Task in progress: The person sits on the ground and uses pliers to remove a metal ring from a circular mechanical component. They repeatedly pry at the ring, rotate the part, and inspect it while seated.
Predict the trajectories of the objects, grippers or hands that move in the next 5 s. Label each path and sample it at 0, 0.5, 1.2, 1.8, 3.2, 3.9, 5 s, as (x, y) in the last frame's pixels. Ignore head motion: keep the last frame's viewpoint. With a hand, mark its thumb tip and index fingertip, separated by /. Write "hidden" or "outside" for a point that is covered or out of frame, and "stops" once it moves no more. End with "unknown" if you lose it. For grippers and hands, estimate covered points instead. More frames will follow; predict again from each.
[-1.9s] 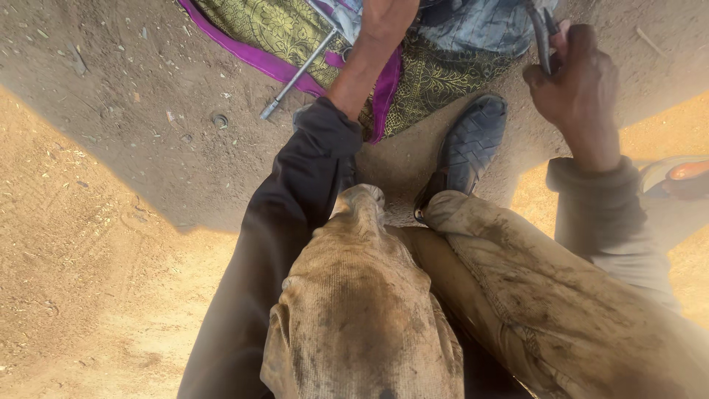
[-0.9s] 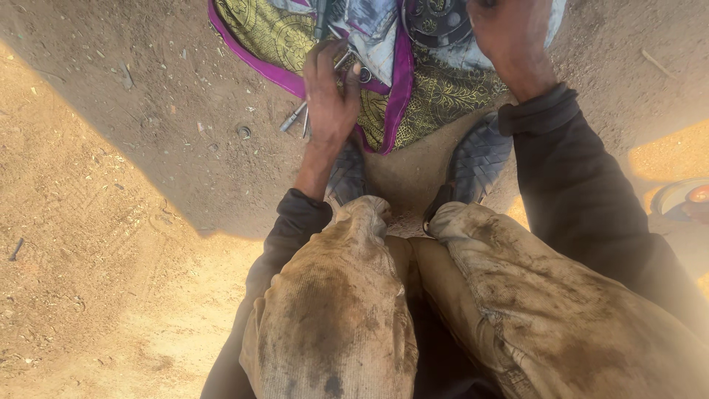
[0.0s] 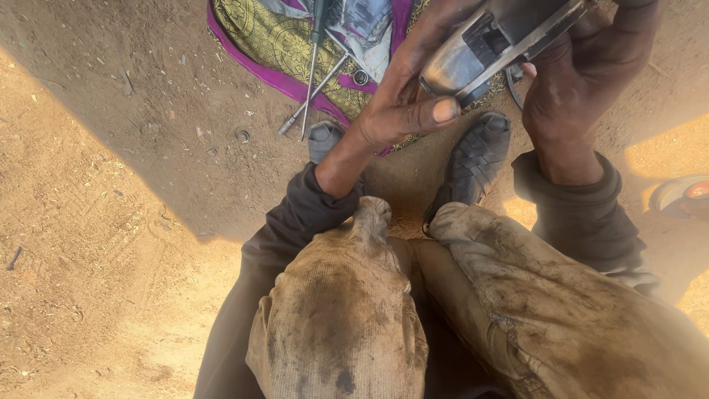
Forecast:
perforated metal clutch drum: (504, 42) (477, 45) (444, 34) (451, 43) (439, 53) (439, 62) (475, 116)
left hand: (445, 123)/(468, 17) (441, 111)/outside (385, 17)/(433, 9) (397, 22)/(424, 1) (381, 20)/(436, 25) (400, 90)/(428, 12) (415, 174)/(452, 137)
right hand: (544, 24)/outside (509, 60)/outside (484, 62)/(557, 5) (487, 57)/outside (467, 100)/(496, 50) (486, 107)/(524, 67) (500, 74)/(516, 47)

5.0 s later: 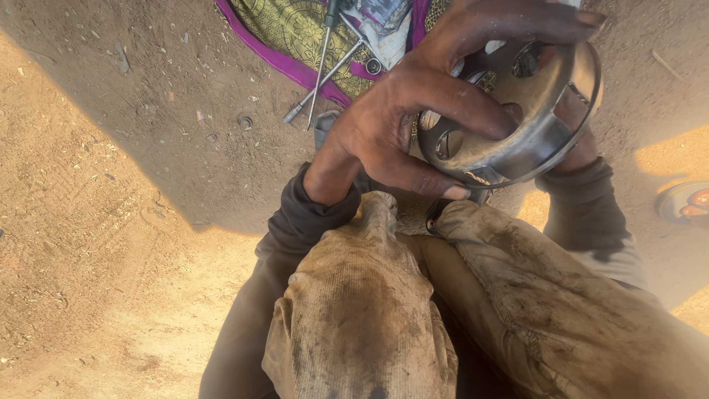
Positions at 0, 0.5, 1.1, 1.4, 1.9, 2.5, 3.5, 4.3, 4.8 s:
perforated metal clutch drum: (512, 111) (509, 88) (472, 56) (467, 59) (457, 63) (460, 63) (433, 43) (432, 43) (450, 48)
pliers with one pink handle: hidden hidden (540, 129) (536, 135) (532, 140) (514, 151) (524, 98) (520, 79) (523, 78)
left hand: (435, 168)/(485, 132) (438, 160)/(477, 49) (415, 131)/(477, 6) (416, 128)/(489, 14) (411, 122)/(484, 16) (419, 146)/(469, 12) (399, 114)/outside (438, 38)/outside (467, 41)/(474, 8)
right hand: (522, 67)/(540, 38) (548, 66)/(551, 57) (545, 158)/(540, 151) (535, 168)/(530, 155) (519, 167)/(525, 151) (505, 179)/(511, 158) (537, 112)/(587, 77) (540, 97)/(572, 69) (540, 110)/(561, 70)

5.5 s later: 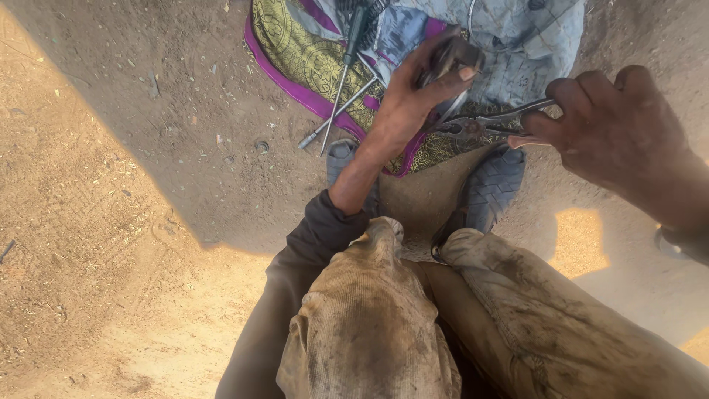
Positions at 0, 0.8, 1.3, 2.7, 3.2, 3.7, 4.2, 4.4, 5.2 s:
perforated metal clutch drum: (452, 75) (372, 60) (388, 57) (490, 55) (494, 60) (476, 63) (473, 67) (482, 64) (474, 67)
pliers with one pink handle: (501, 125) (512, 114) stops
dark flat ring plate: hidden hidden hidden (489, 52) (499, 56) (478, 71) (473, 82) (481, 83) (473, 85)
left hand: (466, 80)/(457, 28) (306, 48)/(363, 22) (324, 37)/(387, 15) (408, 39)/(456, 27) (415, 54)/(455, 33) (432, 100)/(450, 32) (418, 108)/(452, 49) (441, 96)/(449, 24) (461, 79)/(455, 30)

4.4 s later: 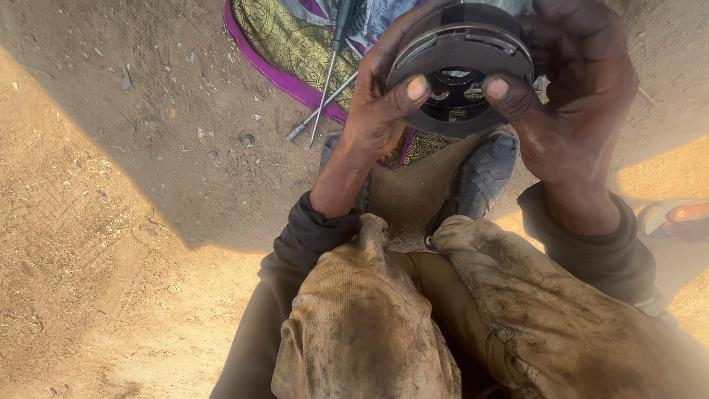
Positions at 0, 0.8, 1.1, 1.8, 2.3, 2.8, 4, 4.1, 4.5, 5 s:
perforated metal clutch drum: (461, 62) (453, 66) (453, 63) (457, 65) (472, 59) (478, 82) (475, 84) (475, 84) (474, 81) (467, 74)
dark flat ring plate: (461, 82) (452, 84) (453, 80) (457, 82) (468, 81) (476, 101) (475, 93) (474, 93) (473, 90) (467, 84)
left hand: (420, 95)/(426, 18) (440, 78)/(433, 25) (454, 77)/(431, 21) (455, 74)/(426, 28) (466, 75)/(440, 20) (477, 86)/(459, 51) (471, 73)/(463, 43) (471, 74)/(463, 44) (472, 72)/(463, 39) (462, 63)/(453, 36)
right hand: (486, 83)/(541, 15) (466, 110)/(500, 35) (463, 95)/(505, 31) (471, 90)/(503, 27) (490, 94)/(502, 42) (489, 96)/(499, 54) (504, 89)/(499, 46) (504, 89)/(498, 48) (499, 88)/(498, 42) (513, 88)/(515, 22)

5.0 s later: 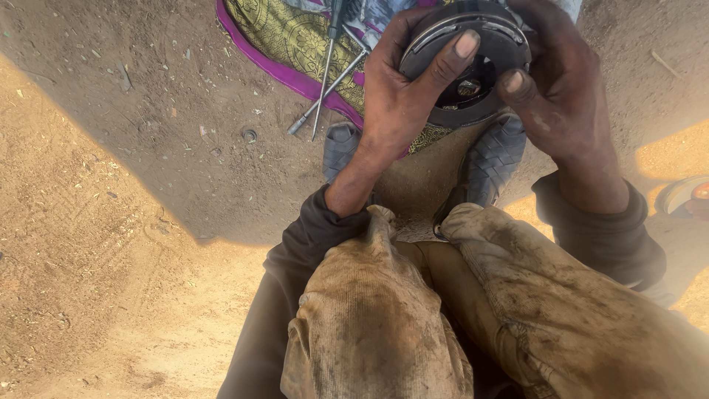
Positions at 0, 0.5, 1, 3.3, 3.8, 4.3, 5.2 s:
perforated metal clutch drum: (465, 61) (439, 51) (412, 53) (416, 64) (421, 59) stops
pliers with one pink handle: hidden (488, 95) (471, 79) (462, 88) (492, 82) (462, 82) (489, 74)
dark flat ring plate: (465, 72) (440, 56) (413, 55) (418, 68) (423, 63) stops
left hand: (459, 50)/(449, 21) (426, 32)/(424, 15) (409, 28)/(402, 11) (393, 47)/(389, 59) (403, 38)/(398, 48) (405, 35)/(395, 44) (416, 35)/(402, 40)
right hand: (514, 74)/(514, 2) (486, 108)/(503, 74) (499, 92)/(500, 72) (459, 106)/(476, 94) (469, 102)/(487, 91) (461, 106)/(478, 94) (474, 92)/(485, 89)

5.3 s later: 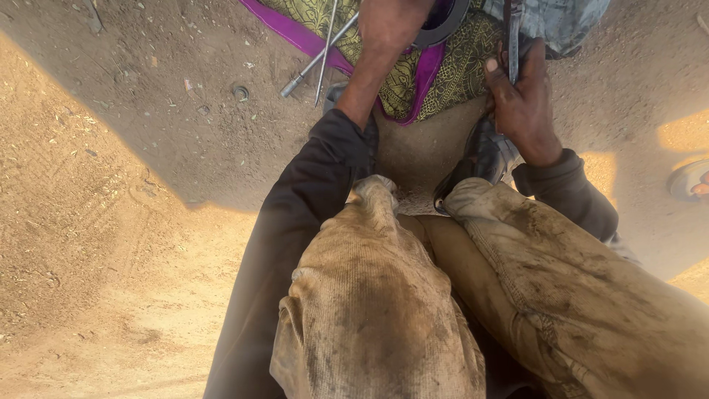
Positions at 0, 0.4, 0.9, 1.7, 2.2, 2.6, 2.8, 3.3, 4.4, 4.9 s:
perforated metal clutch drum: (436, 14) (443, 14) (472, 4) outside outside outside outside outside outside outside
pliers with one pink handle: (513, 42) (517, 38) (518, 44) (521, 30) (522, 33) (524, 35) (524, 36) (526, 38) (527, 16) (525, 14)
dark flat ring plate: (438, 19) (445, 20) (477, 19) outside outside outside outside (466, 7) (425, 18) (404, 5)
left hand: outside/(413, 1) (450, 1)/outside (498, 24)/outside (488, 23)/outside (466, 29)/outside (451, 18)/outside (443, 13)/outside (426, 18)/outside (381, 11)/outside outside
right hand: (491, 63)/(507, 61) (498, 60)/(515, 57) (501, 52)/(519, 50) (501, 45)/(522, 48) (500, 45)/(524, 49) (501, 45)/(525, 52) (503, 46)/(525, 54) (501, 43)/(526, 48) stops

